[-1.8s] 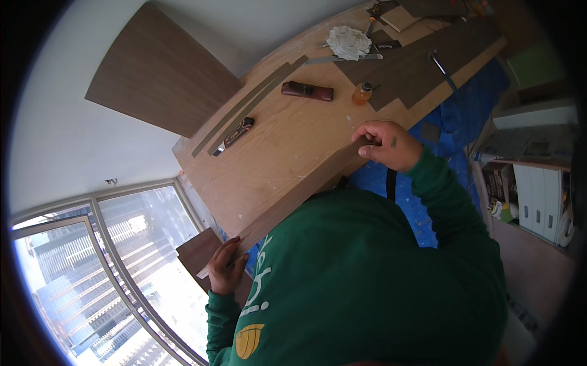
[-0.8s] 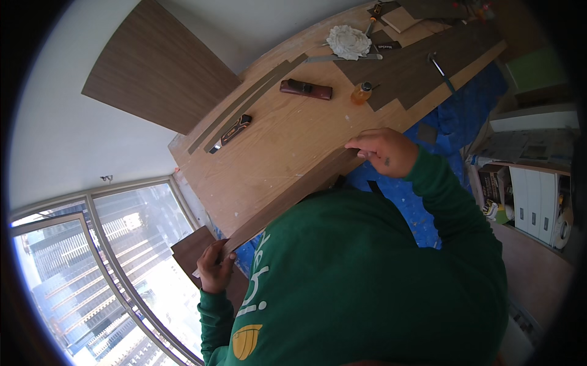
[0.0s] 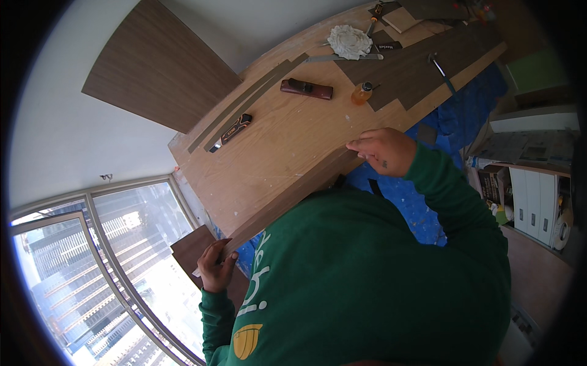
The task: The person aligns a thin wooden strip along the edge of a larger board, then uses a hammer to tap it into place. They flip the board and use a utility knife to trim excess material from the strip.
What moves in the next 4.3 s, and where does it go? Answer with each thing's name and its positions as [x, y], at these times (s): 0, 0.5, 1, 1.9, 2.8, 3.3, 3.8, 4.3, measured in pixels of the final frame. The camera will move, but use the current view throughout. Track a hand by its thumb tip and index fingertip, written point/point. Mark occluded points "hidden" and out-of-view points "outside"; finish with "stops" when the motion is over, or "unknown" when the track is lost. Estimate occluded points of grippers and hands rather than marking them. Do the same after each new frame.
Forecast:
thin brown veneer edge strip: [288, 195] [289, 194] [292, 192] [343, 157] [347, 156] [346, 156] [347, 156] [339, 160]
wood-grain board with a white face: [303, 192] [302, 192] [304, 191] [349, 169] [353, 170] [352, 169] [352, 170] [343, 172]
left hand: [236, 254]/[228, 241] [236, 254]/[227, 241] [239, 259]/[228, 243] [341, 169]/[335, 159] [344, 169]/[334, 162] [344, 169]/[334, 161] [343, 169]/[334, 163] [327, 182]/[322, 169]

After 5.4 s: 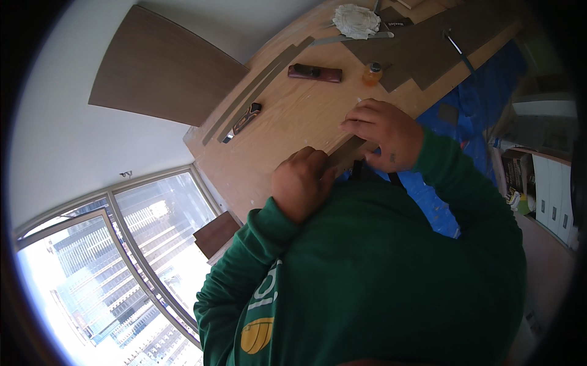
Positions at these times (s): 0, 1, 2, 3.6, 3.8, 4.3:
thin brown veneer edge strip: [341, 151] [311, 164] [281, 184] [247, 209] [246, 208] [252, 207]
wood-grain board with a white face: [345, 160] [314, 170] [285, 187] [259, 212] [257, 212] [263, 208]
left hand: [331, 172]/[325, 162] [308, 180]/[301, 170] [277, 199]/[267, 188] [233, 235]/[225, 226] [228, 229]/[221, 221] [238, 228]/[232, 219]
right hand: [364, 151]/[348, 132] [345, 149]/[336, 137] [331, 153]/[323, 145] [303, 172]/[295, 163] stops

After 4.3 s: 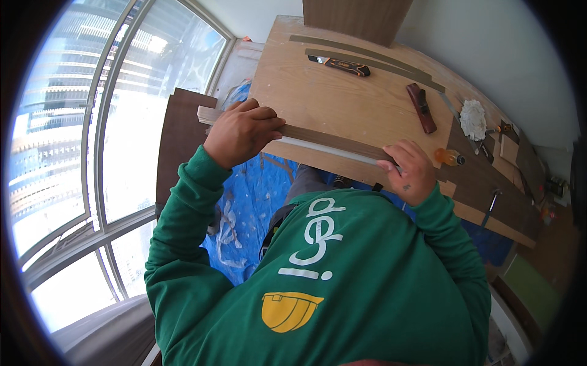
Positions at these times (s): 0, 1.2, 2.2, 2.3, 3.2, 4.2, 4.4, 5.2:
thin brown veneer edge strip: [314, 136] [307, 140] [285, 128] [284, 126] [276, 122] [255, 113] stops
wood-grain board with a white face: [321, 148] [306, 145] [281, 136] [281, 136] [270, 133] [250, 127] stops
left hand: [278, 137]/[281, 124] [280, 142]/[283, 129] [234, 127]/[239, 115] [235, 126]/[241, 115] [239, 124]/[245, 115] [210, 115]/[218, 102] stops
right hand: [383, 163]/[388, 150] [337, 157]/[337, 139] [346, 152]/[347, 135] [347, 151]/[348, 135] [304, 140]/[305, 120] [297, 130]/[299, 115] stops

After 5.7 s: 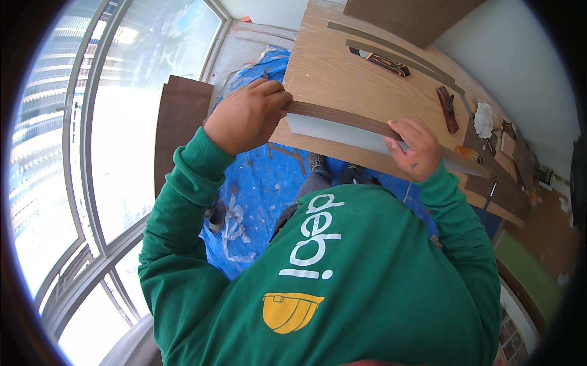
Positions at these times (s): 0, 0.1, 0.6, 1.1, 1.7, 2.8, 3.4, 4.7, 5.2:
thin brown veneer edge strip: [344, 117] [352, 119] [373, 133] [358, 134] [366, 113] [377, 119] [413, 127] [447, 173] [450, 176]
wood-grain board with a white face: [338, 132] [342, 134] [371, 146] [356, 144] [351, 137] [369, 139] [405, 148] [445, 177] [449, 180]
left hand: [281, 114]/[293, 95] [305, 125]/[318, 105] [355, 139]/[366, 125] [355, 120]/[356, 97] [360, 87]/[347, 88] [365, 98]/[350, 90] [347, 122]/[326, 105] [439, 178]/[438, 160] [442, 182]/[447, 168]
right hand: [388, 140]/[392, 124] [387, 140]/[391, 124] [381, 153]/[380, 123] [377, 157]/[373, 120] [362, 124]/[377, 117] [393, 139]/[400, 118] [459, 162]/[472, 154] [452, 184]/[462, 167] [486, 186]/[487, 173]

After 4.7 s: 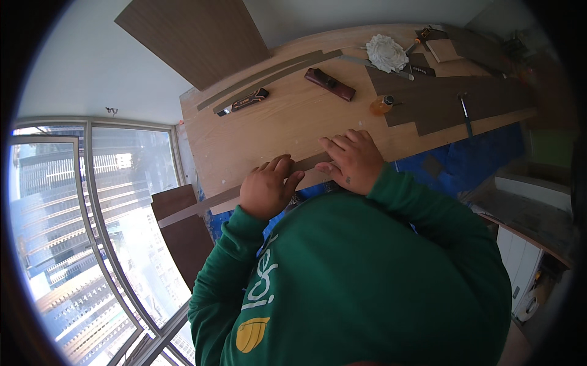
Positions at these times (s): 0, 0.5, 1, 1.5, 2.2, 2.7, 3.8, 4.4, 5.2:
thin brown veneer edge strip: [306, 163] [316, 161] [311, 167] [226, 202] [322, 159] [309, 162] [254, 184] [282, 176] [269, 181]
wood-grain board with a white face: [307, 167] [317, 165] [312, 171] [227, 205] [327, 162] [314, 172] [322, 161] [284, 180] [271, 188]
claw hammer: [465, 113] [465, 113] [465, 113] [465, 113] [465, 113] [459, 115] [451, 130] [380, 160] [327, 158]
left hand: [299, 174]/[291, 157] [306, 175]/[300, 159] [308, 177]/[304, 161] [339, 158]/[337, 148] [327, 168]/[313, 159] [309, 187]/[306, 168] [319, 173]/[315, 155] [251, 199]/[242, 185] [208, 216]/[204, 204]
right hand: [319, 169]/[324, 141] [364, 135]/[363, 117] [339, 154]/[336, 154] [348, 143]/[337, 148] [443, 134]/[440, 141] [454, 132]/[461, 132] [446, 135]/[443, 147] [385, 175]/[376, 187] [340, 169]/[348, 187]

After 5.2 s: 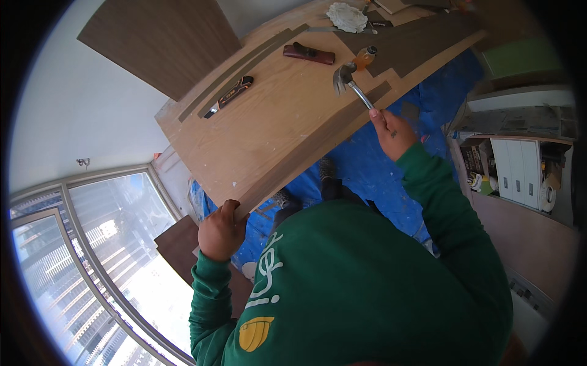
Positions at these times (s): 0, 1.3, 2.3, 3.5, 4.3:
thin brown veneer edge strip: [298, 151] [291, 153] [290, 154] [292, 154] [280, 160]
wood-grain board with a white face: [303, 158] [303, 159] [300, 161] [300, 163] [290, 167]
claw hammer: [362, 97] [388, 89] [395, 97] [425, 101] [387, 79]
left hand: [244, 217]/[235, 205] [252, 214]/[241, 210] [253, 214]/[242, 208] [253, 211]/[242, 206] [261, 210]/[246, 203]
right hand: [371, 109]/[378, 127] [395, 99]/[398, 116] [391, 112]/[393, 131] [422, 116]/[426, 127] [395, 93]/[402, 104]

